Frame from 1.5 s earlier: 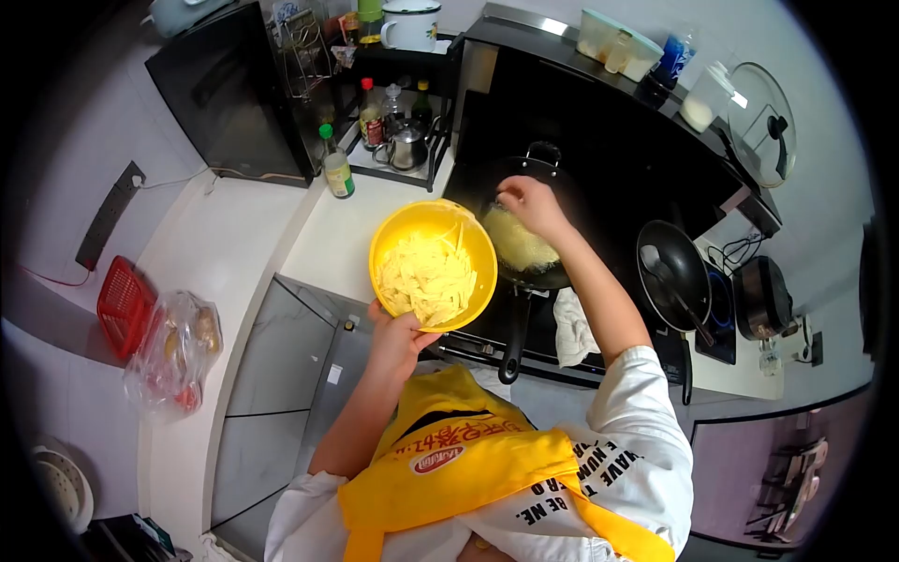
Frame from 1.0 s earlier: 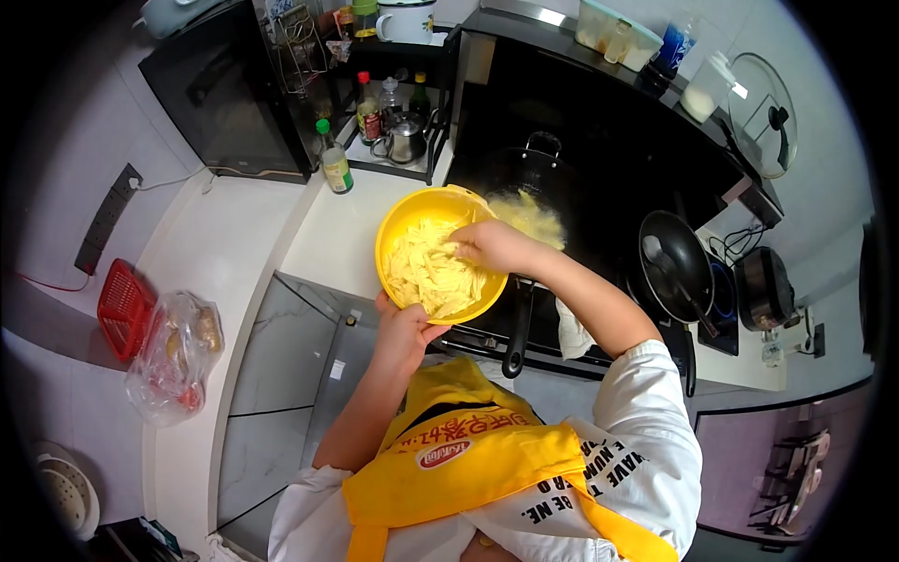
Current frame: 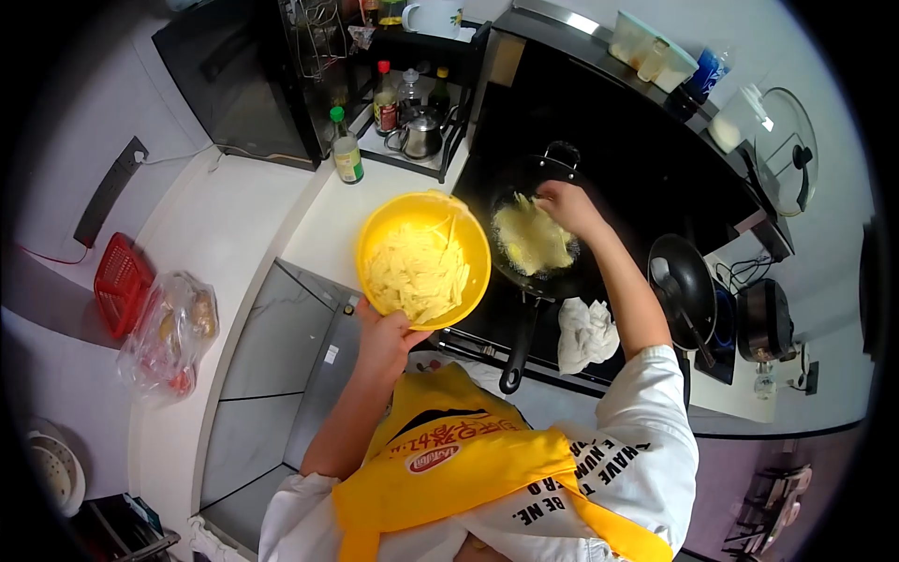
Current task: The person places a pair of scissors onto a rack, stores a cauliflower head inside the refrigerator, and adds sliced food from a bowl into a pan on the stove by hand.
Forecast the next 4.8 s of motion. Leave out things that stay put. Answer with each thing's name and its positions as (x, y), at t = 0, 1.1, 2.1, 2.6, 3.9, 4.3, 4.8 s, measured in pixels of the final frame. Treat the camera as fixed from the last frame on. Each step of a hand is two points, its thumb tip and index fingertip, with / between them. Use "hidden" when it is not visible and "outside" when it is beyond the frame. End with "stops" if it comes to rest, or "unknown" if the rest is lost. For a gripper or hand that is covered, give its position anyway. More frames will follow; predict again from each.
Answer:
yellow plastic bowl: (423, 261) (455, 251) (467, 258) (462, 265) (455, 260) (467, 259) (469, 265)
left hand: (408, 321)/(381, 290) (436, 306)/(414, 271) (443, 316)/(418, 276) (441, 317)/(416, 285) (437, 316)/(401, 285) (445, 316)/(412, 281) (445, 319)/(416, 284)
right hand: (540, 202)/(541, 192) (477, 237)/(480, 234) (478, 285)/(466, 258) (475, 235)/(475, 236) (543, 218)/(546, 208) (493, 272)/(488, 268) (499, 276)/(496, 273)

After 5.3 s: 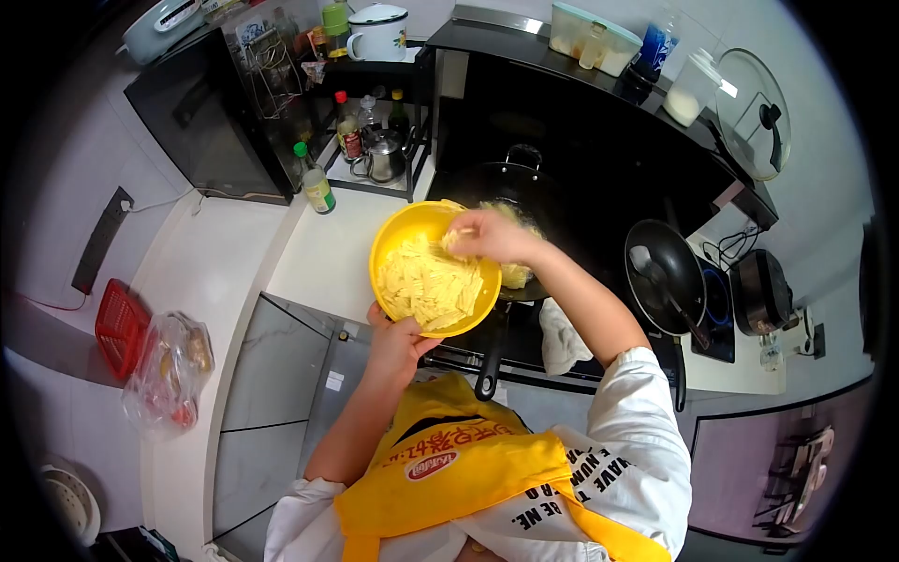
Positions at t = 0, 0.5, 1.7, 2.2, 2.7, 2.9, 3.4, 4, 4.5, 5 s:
yellow plastic bowl: (435, 268) (439, 270) (440, 253) (412, 256) (444, 249) (452, 245) (433, 240) (406, 245) (436, 250) (400, 254)
handful of potato slices: (455, 242) (528, 222) hidden hidden hidden hidden hidden hidden hidden hidden
handful of potato slices: hidden hidden hidden hidden hidden hidden (437, 216) (549, 238) hidden hidden
left hand: (419, 325)/(386, 296) (432, 331)/(396, 304) (433, 313)/(397, 287) (401, 314)/(371, 286) (414, 304)/(391, 266) (426, 300)/(399, 265) (414, 298)/(390, 265) (395, 298)/(368, 275) (420, 306)/(392, 275) (389, 307)/(361, 283)
right hand: (452, 251)/(453, 241) (526, 202)/(532, 198) (528, 189)/(525, 193) (505, 202)/(504, 196) (480, 281)/(482, 275) (475, 248)/(475, 234) (439, 225)/(444, 211) (551, 230)/(557, 228) (424, 236)/(429, 226) (481, 186)/(487, 195)

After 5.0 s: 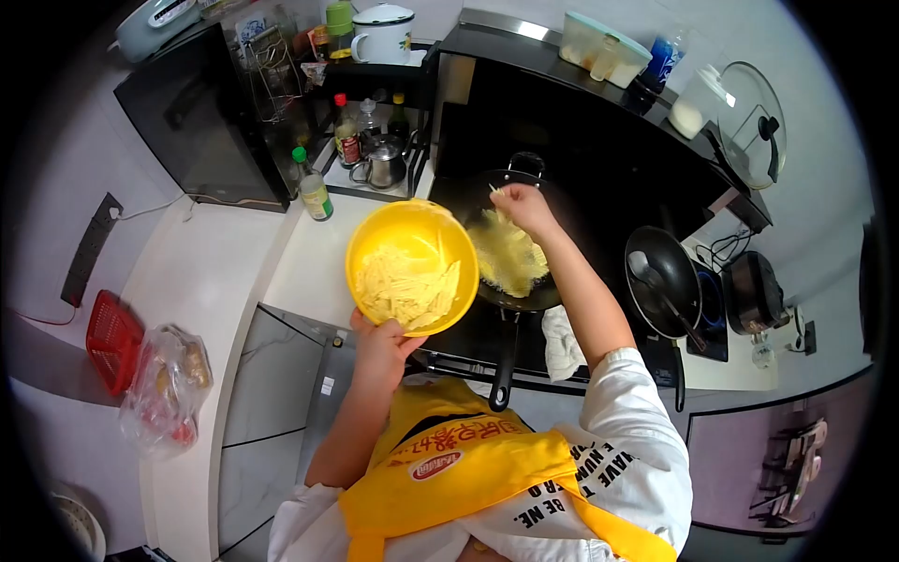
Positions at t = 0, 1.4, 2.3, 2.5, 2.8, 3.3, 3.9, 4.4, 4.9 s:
yellow plastic bowl: (413, 268) (407, 278) (435, 281) (442, 282) (444, 281) (444, 279) (413, 274) (415, 271) (445, 274)
handful of potato slices: hidden hidden hidden hidden (426, 298) (440, 242) (540, 260) hidden hidden
left hand: (405, 323)/(372, 298) (394, 334)/(369, 306) (416, 337)/(394, 303) (417, 338)/(397, 302) (420, 334)/(402, 303) (420, 332)/(397, 299) (396, 331)/(371, 301) (397, 327)/(372, 296) (419, 327)/(398, 293)
right hand: (491, 196)/(496, 205) (478, 186)/(483, 190) (438, 301)/(410, 286) (448, 298)/(424, 283) (437, 306)/(424, 289) (442, 247)/(437, 249) (517, 234)/(520, 237) (462, 242)/(457, 232) (436, 317)/(404, 295)

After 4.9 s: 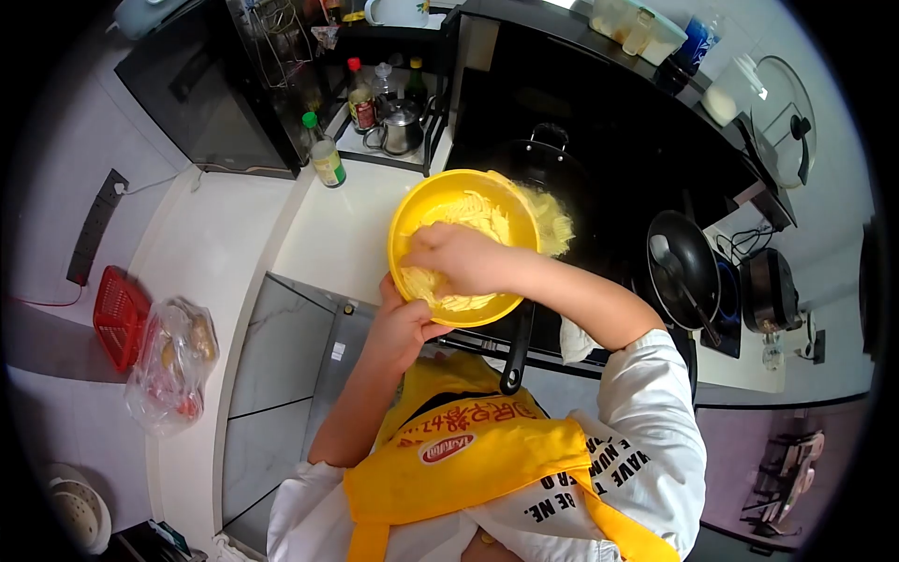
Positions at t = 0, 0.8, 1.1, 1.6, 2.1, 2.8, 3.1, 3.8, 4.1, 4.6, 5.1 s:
yellow plastic bowl: (462, 249) (461, 250) (461, 247) (463, 245) (458, 241) (460, 245) (445, 238) (418, 244) (431, 246) (444, 255) (447, 250)
handful of potato slices: hidden hidden hidden hidden hidden (441, 294) (445, 249) (543, 227) hidden hidden hidden
left hand: (432, 305)/(411, 267) (431, 305)/(411, 267) (431, 304)/(406, 266) (434, 302)/(407, 266) (433, 306)/(405, 264) (434, 305)/(403, 267) (431, 295)/(395, 264) (406, 307)/(369, 279) (414, 306)/(376, 278) (427, 312)/(396, 279) (427, 312)/(401, 277)
right hand: (450, 294)/(417, 269) (459, 272)/(451, 254) (461, 244)/(457, 236) (464, 272)/(461, 257) (461, 289)/(458, 284) (440, 292)/(438, 284) (450, 253)/(447, 240) (534, 208)/(537, 206) (481, 224)/(479, 212) (455, 287)/(421, 261) (436, 296)/(414, 291)

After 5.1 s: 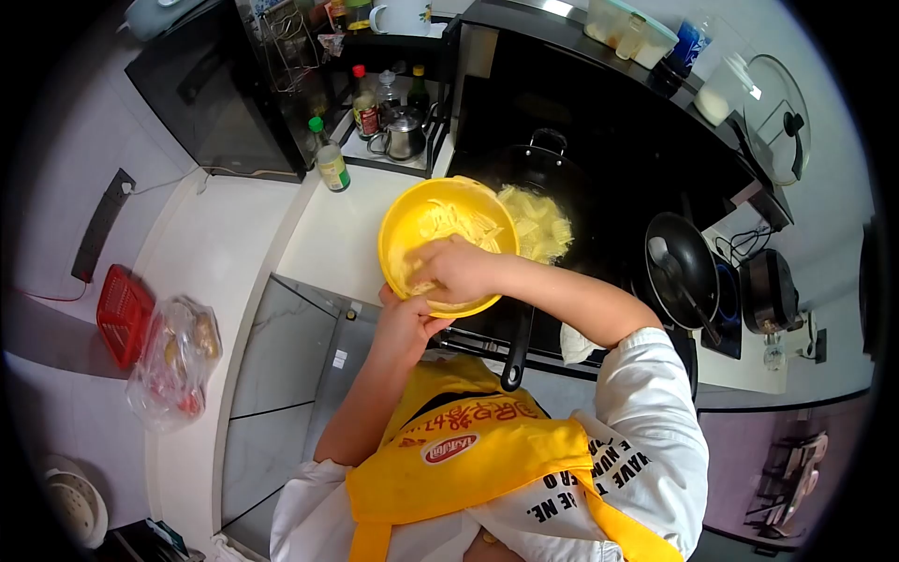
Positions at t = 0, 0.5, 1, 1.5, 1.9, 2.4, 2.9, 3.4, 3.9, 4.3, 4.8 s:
yellow plastic bowl: (448, 247) (444, 248) (448, 245) (448, 247) (447, 247) (455, 244) (421, 241) (433, 240) (452, 247) (443, 246) (443, 228)
handful of potato slices: hidden hidden hidden hidden hidden (448, 302) (507, 213) hidden hidden hidden hidden
handful of potato slices: hidden hidden hidden hidden hidden hidden hidden hidden (437, 253) (462, 241) (469, 216)
left hand: (429, 307)/(404, 274) (424, 304)/(397, 273) (428, 302)/(408, 270) (429, 303)/(400, 272) (427, 303)/(397, 272) (433, 303)/(408, 268) (415, 296)/(382, 272) (419, 298)/(386, 271) (434, 304)/(404, 270) (426, 303)/(397, 272) (428, 284)/(398, 257)
right hand: (437, 292)/(417, 287) (445, 281)/(433, 269) (456, 266)/(451, 246) (452, 266)/(446, 253) (458, 275)/(458, 265) (456, 305)/(454, 299) (509, 213)/(512, 212) (512, 218)/(512, 212) (446, 259)/(429, 241) (464, 249)/(454, 236) (476, 229)/(471, 216)

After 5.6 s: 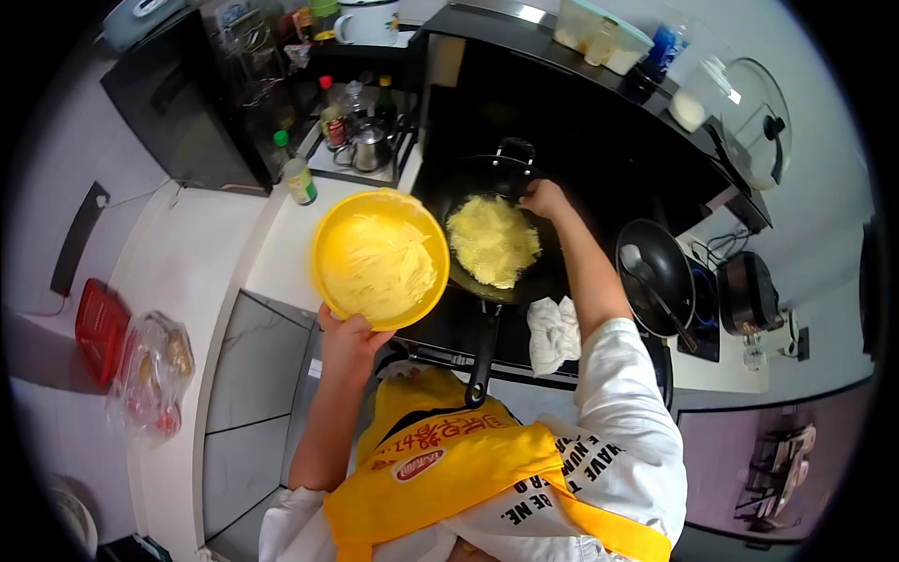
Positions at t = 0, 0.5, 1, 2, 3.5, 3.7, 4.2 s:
yellow plastic bowl: (379, 260) (413, 261) (423, 259) (370, 268) (372, 266) (389, 261) (393, 264)
handful of potato slices: hidden (397, 281) (415, 235) (525, 245) hidden hidden hidden
handful of potato slices: hidden hidden hidden hidden hidden (368, 296) (382, 244)
left hand: (370, 323)/(339, 293) (395, 320)/(368, 288) (402, 320)/(378, 282) (357, 330)/(334, 300) (365, 326)/(335, 297) (371, 325)/(357, 289) (376, 325)/(351, 292)
right hand: (521, 202)/(530, 190) (422, 296)/(389, 274) (414, 241)/(408, 235) (512, 235)/(510, 227) (407, 284)/(389, 257) (384, 303)/(351, 287) (380, 246)/(369, 235)

